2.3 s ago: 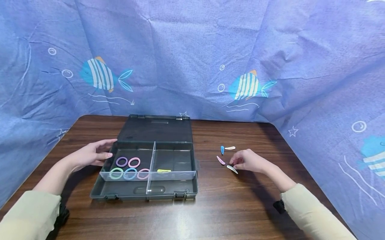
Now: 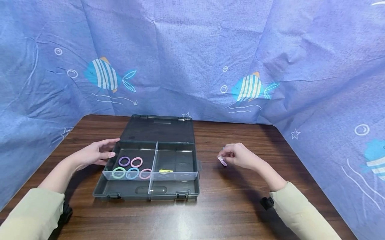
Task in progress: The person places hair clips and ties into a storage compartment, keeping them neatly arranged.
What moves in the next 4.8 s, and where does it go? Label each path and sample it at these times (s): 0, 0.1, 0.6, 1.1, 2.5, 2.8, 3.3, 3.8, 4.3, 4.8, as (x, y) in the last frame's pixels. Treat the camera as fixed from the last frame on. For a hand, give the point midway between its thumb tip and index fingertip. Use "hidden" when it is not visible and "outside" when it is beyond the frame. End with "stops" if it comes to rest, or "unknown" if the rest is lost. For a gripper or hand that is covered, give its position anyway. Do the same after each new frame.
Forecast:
pale mint hair clip: (221, 159) (218, 157) (206, 151) (187, 149) (165, 163) (166, 165) stops
right hand: (221, 160) (219, 158) (205, 153) (186, 149) (162, 164) (162, 166) (161, 166) (165, 162) (178, 158) (195, 157)

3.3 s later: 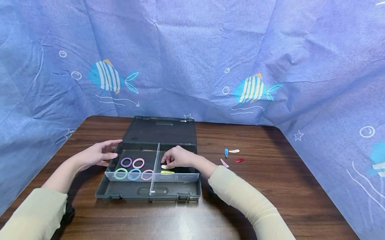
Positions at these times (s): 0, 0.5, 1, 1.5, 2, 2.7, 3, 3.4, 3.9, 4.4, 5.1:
pink hair clip: (224, 163) (224, 163) (224, 163) (224, 163) (224, 163) (224, 163) (226, 164) (226, 164) (222, 161) (218, 160) (206, 147)
right hand: (163, 167) (166, 164) (179, 159) (197, 158) (215, 158) (224, 162) (224, 163) (226, 164) (222, 163) (218, 160) (206, 149)

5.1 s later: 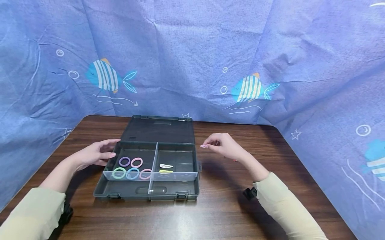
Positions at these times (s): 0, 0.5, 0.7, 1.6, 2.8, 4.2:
pink hair clip: (205, 146) (188, 141) (182, 141) (165, 155) (166, 160) (168, 160)
right hand: (204, 148) (187, 143) (182, 143) (165, 155) (166, 160) (199, 151)

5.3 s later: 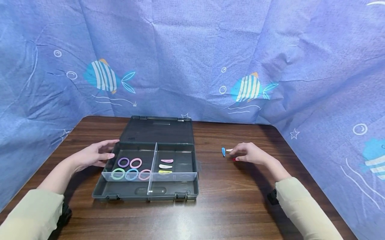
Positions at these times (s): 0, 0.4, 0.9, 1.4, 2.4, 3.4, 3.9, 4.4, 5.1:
red hair clip: (235, 159) (235, 159) (234, 159) (233, 158) (230, 152) (209, 141) (189, 148) (181, 156) (178, 170)
right hand: (234, 158) (235, 161) (234, 162) (234, 159) (231, 152) (208, 141) (189, 150) (179, 157) (177, 169)

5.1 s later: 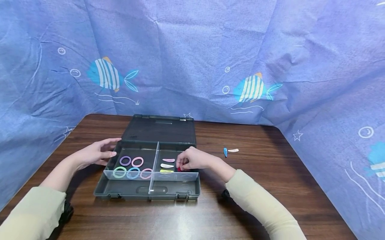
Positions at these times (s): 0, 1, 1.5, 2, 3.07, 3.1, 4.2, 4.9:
right hand: (179, 169) (180, 169) (195, 157) (214, 149) (233, 149) (233, 149) (233, 152) (229, 148)

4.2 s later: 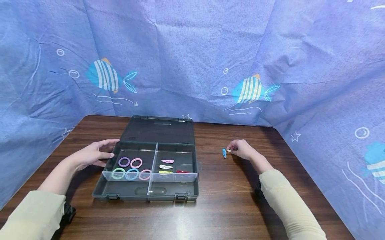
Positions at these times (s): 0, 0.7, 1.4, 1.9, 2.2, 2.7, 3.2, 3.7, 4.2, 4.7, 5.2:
cream white hair clip: (229, 151) (227, 148) (217, 143) (207, 140) (197, 143) (181, 152) (179, 162) (180, 166) (181, 166) stops
right hand: (231, 152) (228, 149) (217, 143) (207, 141) (197, 142) (181, 152) (179, 161) (179, 166) (180, 167) (179, 166) (184, 161)

